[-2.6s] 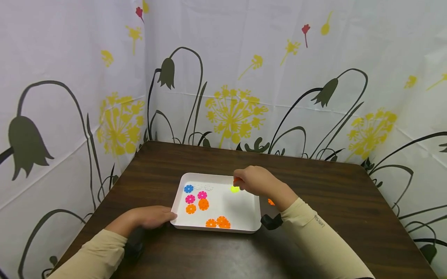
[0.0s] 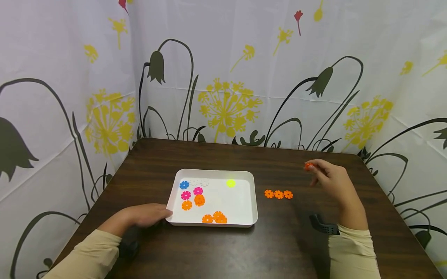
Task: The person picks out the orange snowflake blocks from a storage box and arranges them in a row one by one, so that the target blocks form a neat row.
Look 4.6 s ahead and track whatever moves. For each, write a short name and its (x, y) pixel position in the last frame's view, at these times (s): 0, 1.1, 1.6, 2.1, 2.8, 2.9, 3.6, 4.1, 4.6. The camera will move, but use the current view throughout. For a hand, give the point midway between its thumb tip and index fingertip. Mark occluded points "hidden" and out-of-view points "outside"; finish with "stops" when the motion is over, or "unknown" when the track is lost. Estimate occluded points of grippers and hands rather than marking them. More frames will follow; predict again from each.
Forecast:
orange snowflake block: (308, 166) (306, 191) (296, 195) stops
right hand: (297, 166) (295, 189) (285, 190) (277, 179) (239, 176) (232, 180) (209, 212) (211, 215) (215, 211)

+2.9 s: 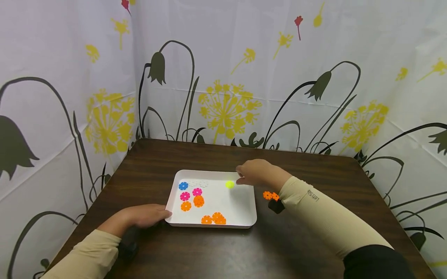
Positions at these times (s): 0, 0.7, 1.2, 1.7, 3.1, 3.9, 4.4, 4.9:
orange snowflake block: (217, 217) (217, 217) (216, 218) (221, 214) (247, 184) (280, 174) (302, 168) (320, 169)
right hand: (232, 181) (209, 213) (210, 216) (215, 212) (237, 186) (266, 177) (288, 170) (305, 171)

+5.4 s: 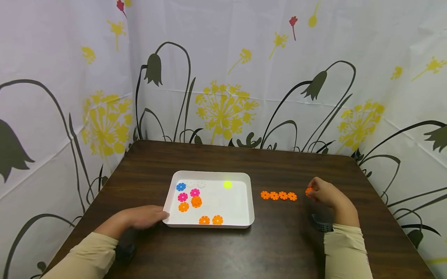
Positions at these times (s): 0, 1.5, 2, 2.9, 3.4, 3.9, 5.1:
orange snowflake block: (309, 191) hidden hidden (300, 196) stops
orange snowflake block: (217, 220) (217, 220) (217, 220) (217, 220) (217, 220) (217, 208) (228, 182)
right hand: (297, 190) (259, 168) (220, 177) (208, 215) (209, 216) (211, 206) (219, 185)

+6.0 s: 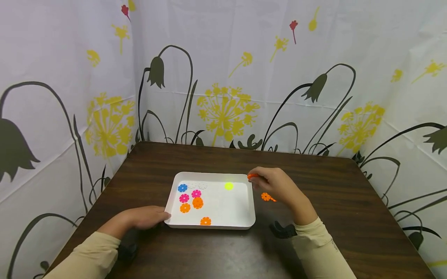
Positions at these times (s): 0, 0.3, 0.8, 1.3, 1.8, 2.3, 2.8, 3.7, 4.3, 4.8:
orange snowflake block: (252, 177) (257, 176) (270, 174) (292, 171) (315, 180) (310, 195) stops
right hand: (242, 179) (246, 181) (258, 178) (279, 172) (303, 178) (300, 190) (302, 190) (251, 163) (215, 169) (189, 193)

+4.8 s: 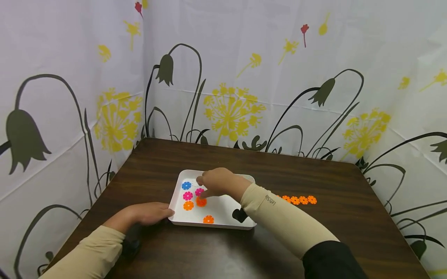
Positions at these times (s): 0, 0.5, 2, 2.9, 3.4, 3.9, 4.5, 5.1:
orange snowflake block: (201, 202) (199, 203) (212, 181) (253, 177) (276, 177) (299, 174) (328, 185) (322, 199)
right hand: (193, 192) (192, 201) (205, 182) (242, 177) (264, 178) (286, 174) (315, 179) (311, 194)

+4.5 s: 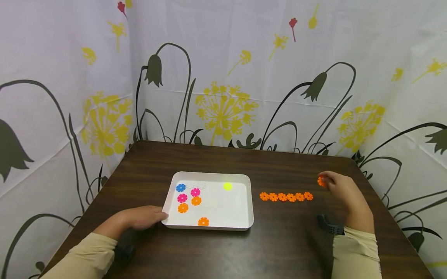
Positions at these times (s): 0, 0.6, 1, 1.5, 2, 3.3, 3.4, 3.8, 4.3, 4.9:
orange snowflake block: (322, 181) (317, 195) stops
orange snowflake block: (203, 222) (203, 222) (203, 222) (203, 222) (203, 222) (201, 221) (200, 220) (209, 206) (231, 195) (264, 189)
right hand: (309, 176) (307, 191) (307, 186) (278, 160) (204, 192) (193, 221) (191, 221) (200, 210) (220, 199) (253, 192)

